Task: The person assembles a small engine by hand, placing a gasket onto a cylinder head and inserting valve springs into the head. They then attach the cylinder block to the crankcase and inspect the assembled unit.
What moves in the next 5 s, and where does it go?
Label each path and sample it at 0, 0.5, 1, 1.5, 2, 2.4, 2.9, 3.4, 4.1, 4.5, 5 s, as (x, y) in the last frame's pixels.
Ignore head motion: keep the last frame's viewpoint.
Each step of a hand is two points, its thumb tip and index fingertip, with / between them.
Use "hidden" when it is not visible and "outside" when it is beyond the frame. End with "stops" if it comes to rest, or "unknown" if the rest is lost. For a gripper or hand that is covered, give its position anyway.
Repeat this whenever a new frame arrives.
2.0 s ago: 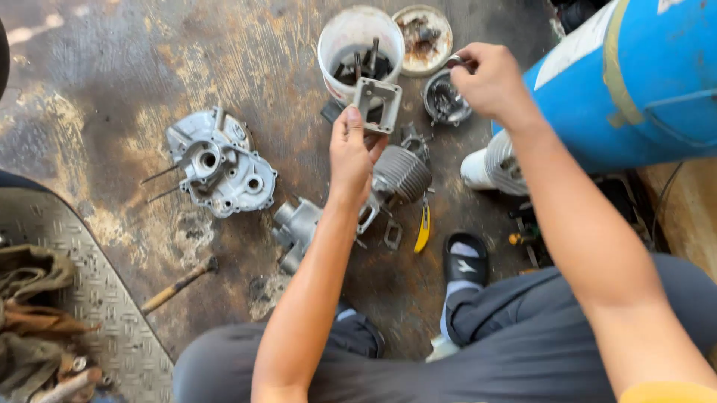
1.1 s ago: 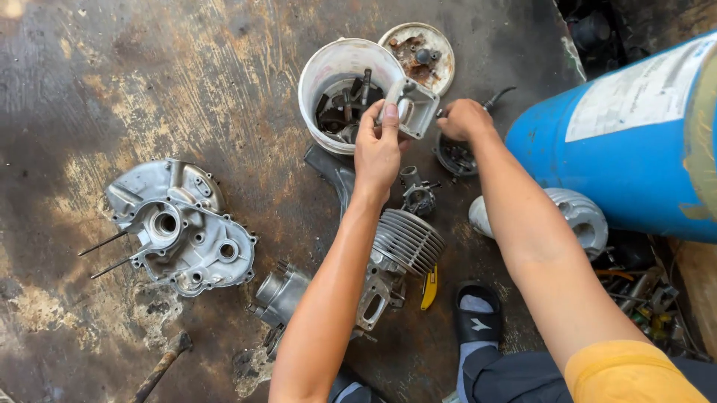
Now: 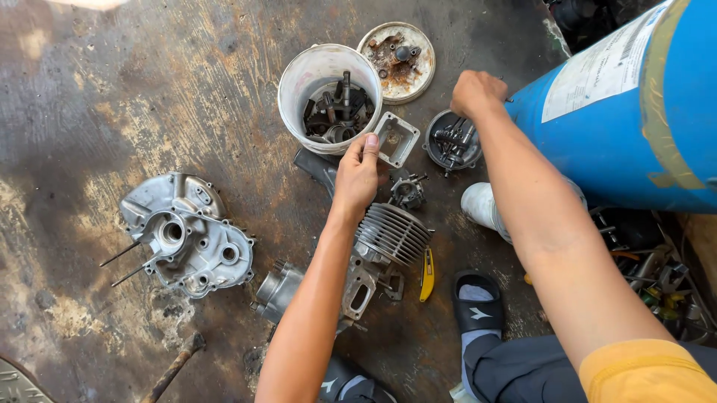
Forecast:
square aluminium intake spacer: (393, 140) (413, 146) (446, 119) (420, 115) (419, 107) (405, 117) (408, 114) (415, 106) (416, 142) stops
metal carburetor body: (407, 190) (407, 190) (407, 190) (407, 190) (407, 190) (407, 190) (407, 190) (407, 190) (407, 190) (414, 192) (440, 198)
long metal hex key: (504, 100) (500, 96) (495, 91) (491, 86) (481, 79) (460, 86) (467, 85) hidden hidden (451, 217) (445, 226)
left hand: (372, 139)/(380, 137) (397, 137)/(397, 142) (358, 144)/(353, 148) (355, 148)/(347, 152) (346, 147)/(336, 152) (350, 145)/(339, 150) (348, 148)/(342, 148) (354, 172)/(347, 177) (402, 168)/(385, 156) (404, 166)/(389, 166) (427, 171)/(410, 152)
right hand: (469, 103)/(471, 99) (442, 149)/(405, 113) (466, 134)/(455, 96) (430, 135)/(430, 98) (443, 115)/(420, 79) (432, 104)/(407, 96) (428, 95)/(431, 99) (405, 134)/(421, 137) (450, 233)/(451, 235) (449, 223)/(451, 223) (447, 255)/(451, 250)

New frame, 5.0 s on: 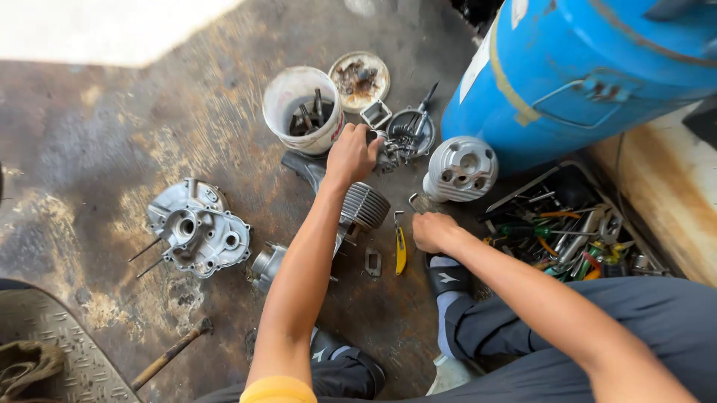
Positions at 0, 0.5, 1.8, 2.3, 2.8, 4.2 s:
metal carburetor body: (383, 150) (490, 285) (664, 229) outside outside (712, 311)
cylindrical metal throttle slide: hidden outside outside outside outside (715, 285)
left hand: (380, 142)/(366, 131) (495, 254)/(469, 219) (649, 216)/(612, 149) outside/(675, 179) (661, 324)/(680, 227) (644, 311)/(668, 210)
right hand: (419, 230)/(425, 228) (463, 286)/(491, 231) outside outside outside (697, 296)/(711, 291)

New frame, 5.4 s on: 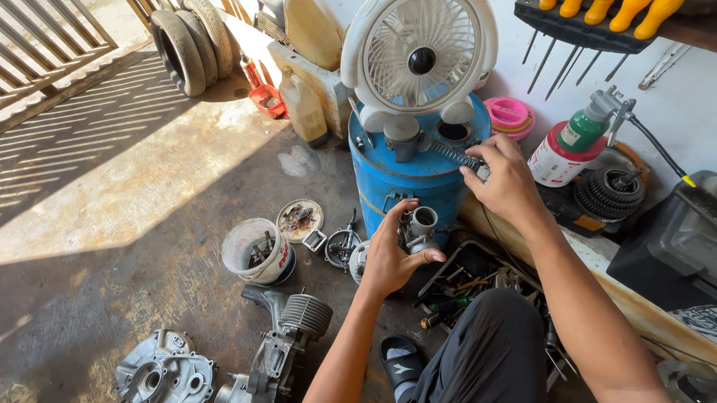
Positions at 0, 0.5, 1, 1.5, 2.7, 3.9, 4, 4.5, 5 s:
metal carburetor body: (418, 229) (419, 228) (422, 230) (414, 230) (406, 235) (401, 238) (399, 239) (376, 266) (367, 283)
coil spring: (455, 156) (476, 146) (439, 196) (424, 198) (415, 202) (410, 210) (406, 212) (384, 252) hidden
small round carburetor cap: hidden (442, 151) (442, 151) (442, 151) (435, 156) (415, 194) (410, 198) (397, 242) (380, 270)
left hand: (448, 258)/(413, 202) (448, 255)/(414, 200) (448, 258)/(418, 200) (440, 257)/(407, 201) (431, 261)/(401, 206) (424, 263)/(395, 207) (420, 261)/(392, 208) (396, 282)/(376, 230) (386, 301)/(371, 254)
right hand: (462, 172)/(466, 154) (492, 141)/(502, 115) (449, 182)/(449, 157) (462, 156)/(447, 143) (440, 152)/(433, 151) (421, 184)/(409, 188) (421, 192)/(406, 192) (404, 252)/(386, 236) (388, 279)/(366, 265)

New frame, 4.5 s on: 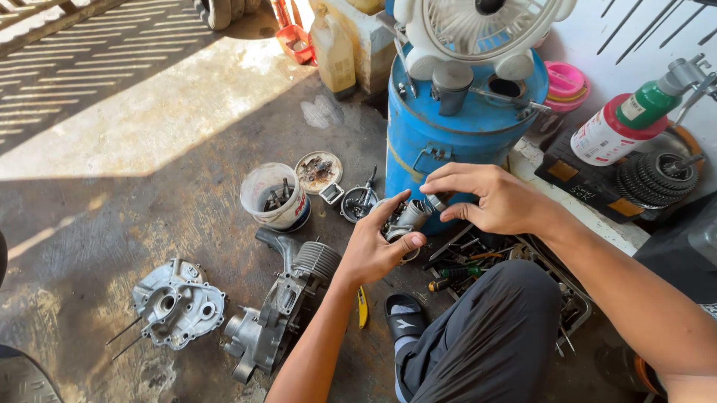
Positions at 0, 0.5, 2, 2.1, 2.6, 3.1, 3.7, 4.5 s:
metal carburetor body: (408, 224) (397, 240) (397, 268) (396, 268) (399, 260) (403, 251) stops
small round carburetor cap: (436, 200) (413, 227) (413, 254) (413, 254) (418, 244) (415, 237) (410, 241) (410, 244)
left hand: (429, 241)/(411, 189) (416, 259)/(401, 212) (403, 264)/(408, 249) (404, 264)/(408, 249) (418, 282)/(404, 241) (430, 273)/(396, 223) (424, 274)/(395, 224) (420, 277)/(394, 230)
right hand: (440, 212)/(424, 193) (419, 238)/(399, 221) (420, 267)/(404, 248) (420, 267)/(405, 247) (416, 254)/(411, 243) (410, 223)/(413, 227) (408, 240)/(403, 237) (412, 242)/(416, 246)

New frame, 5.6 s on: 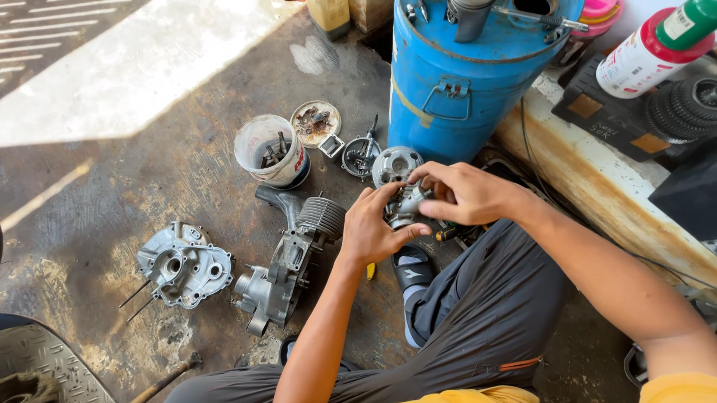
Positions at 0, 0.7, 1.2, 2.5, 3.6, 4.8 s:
metal carburetor body: (407, 207) (404, 210) (409, 223) (687, 364) (646, 364) outside
left hand: (429, 232)/(404, 185) (426, 230)/(405, 187) (400, 198)/(418, 199) outside/(682, 327) (623, 337)/(616, 334) (677, 288)/(687, 309)
right hand: (421, 212)/(416, 189) (420, 204)/(421, 186) (417, 202)/(427, 201) (635, 351)/outside (628, 350)/(662, 372) (712, 363)/outside

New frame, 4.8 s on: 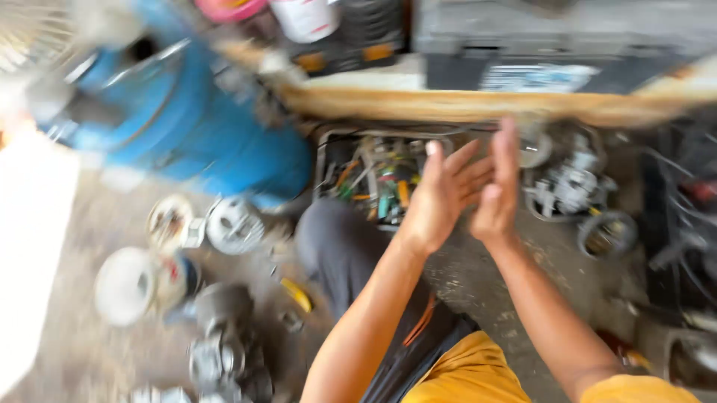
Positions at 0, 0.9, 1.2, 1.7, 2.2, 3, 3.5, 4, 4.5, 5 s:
crankcase half with finned cylinder: (227, 347) (227, 347) (227, 347) (202, 305) (224, 301) (230, 306) (225, 304) (225, 310) (215, 321) (214, 313)
left hand: (427, 145)/(479, 140) (122, 351)/(139, 338) (189, 298)/(195, 299) (192, 303)/(206, 311) (209, 305)/(228, 311) (222, 310)/(236, 311) (208, 305)/(224, 308) (190, 315)/(226, 322) (176, 314)/(203, 314) (175, 306)/(212, 306)
right hand: (494, 187)/(499, 131) (125, 261)/(119, 254) (202, 256)/(203, 224) (229, 270)/(209, 234) (224, 258)/(185, 244) (220, 270)/(178, 260) (201, 265)/(186, 245) (188, 288)/(173, 264) (179, 308)/(155, 279) (188, 292)/(191, 248)

